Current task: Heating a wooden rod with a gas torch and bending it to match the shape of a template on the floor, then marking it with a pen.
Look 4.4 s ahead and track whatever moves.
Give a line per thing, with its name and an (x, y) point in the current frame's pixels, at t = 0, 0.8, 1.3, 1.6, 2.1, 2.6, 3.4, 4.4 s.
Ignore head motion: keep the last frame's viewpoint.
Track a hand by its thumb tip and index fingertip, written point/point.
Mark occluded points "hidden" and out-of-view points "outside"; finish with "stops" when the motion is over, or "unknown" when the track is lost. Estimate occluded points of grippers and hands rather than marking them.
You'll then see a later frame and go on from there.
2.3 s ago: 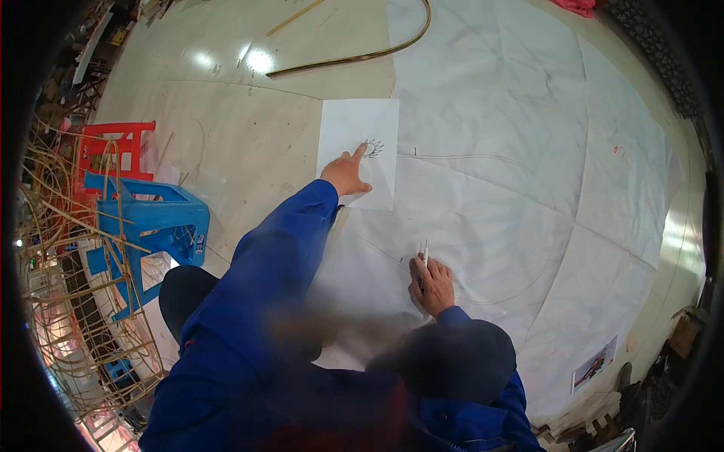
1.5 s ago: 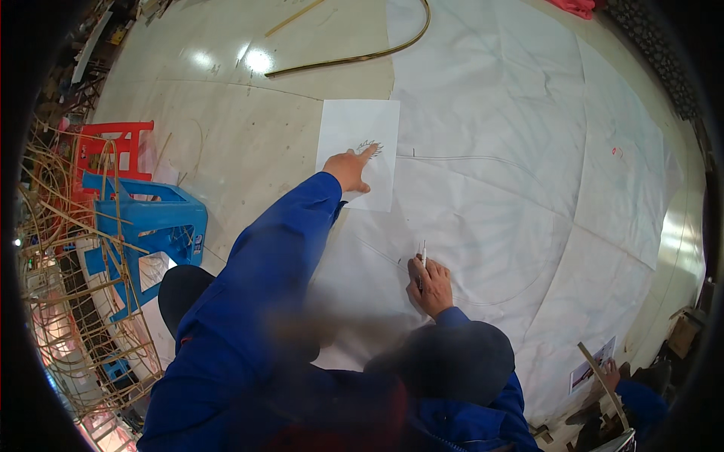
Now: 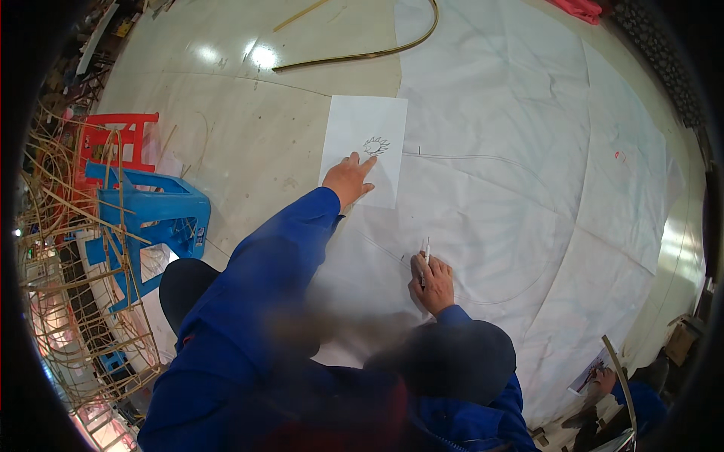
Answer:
white pen with a black end: (425, 262) (424, 259) (409, 246) (414, 245) (406, 252) (395, 275) (529, 267) (553, 254)
left hand: (370, 187)/(373, 158) (386, 240)/(383, 213) (357, 208)/(352, 179) (358, 203)/(352, 173) (356, 225)/(360, 186) (357, 235)/(362, 192) (370, 232)/(372, 188) (374, 234)/(369, 190)
right hand: (417, 280)/(419, 256) (415, 280)/(418, 255) (404, 269)/(406, 249) (406, 267)/(406, 250) (400, 271)/(400, 253) (395, 292)/(390, 276) (526, 268)/(544, 253) (537, 251)/(561, 241)

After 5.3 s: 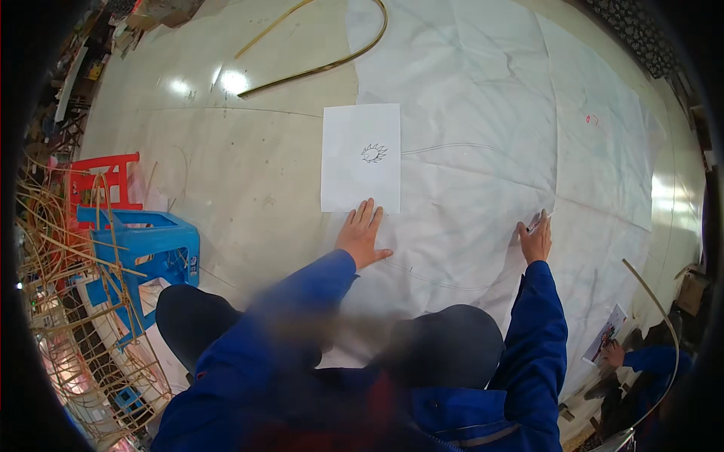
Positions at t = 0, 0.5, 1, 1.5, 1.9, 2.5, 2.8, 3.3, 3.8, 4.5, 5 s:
white pen with a black end: (540, 223) (543, 215) (545, 232) (548, 259) outside hidden hidden hidden hidden hidden hidden
right hand: (522, 225)/(545, 209) (525, 218)/(548, 202) (522, 221)/(545, 209) (520, 274)/(554, 242) outside/(523, 437) unknown

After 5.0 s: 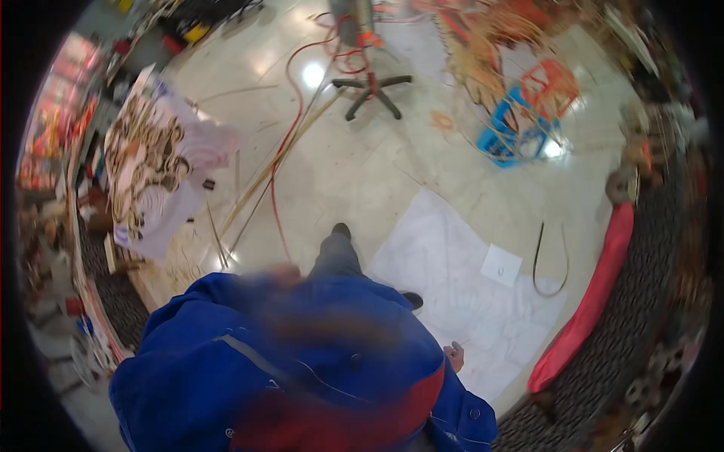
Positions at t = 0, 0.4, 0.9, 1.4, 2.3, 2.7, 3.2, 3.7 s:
left hand: (301, 281)/(292, 280) (231, 179)/(231, 183) (212, 77)/(213, 80) (210, 5)/(218, 7) outside outside outside outside
right hand: (449, 346)/(453, 341) (411, 233)/(413, 227) (308, 77)/(314, 75) outside outside outside outside outside

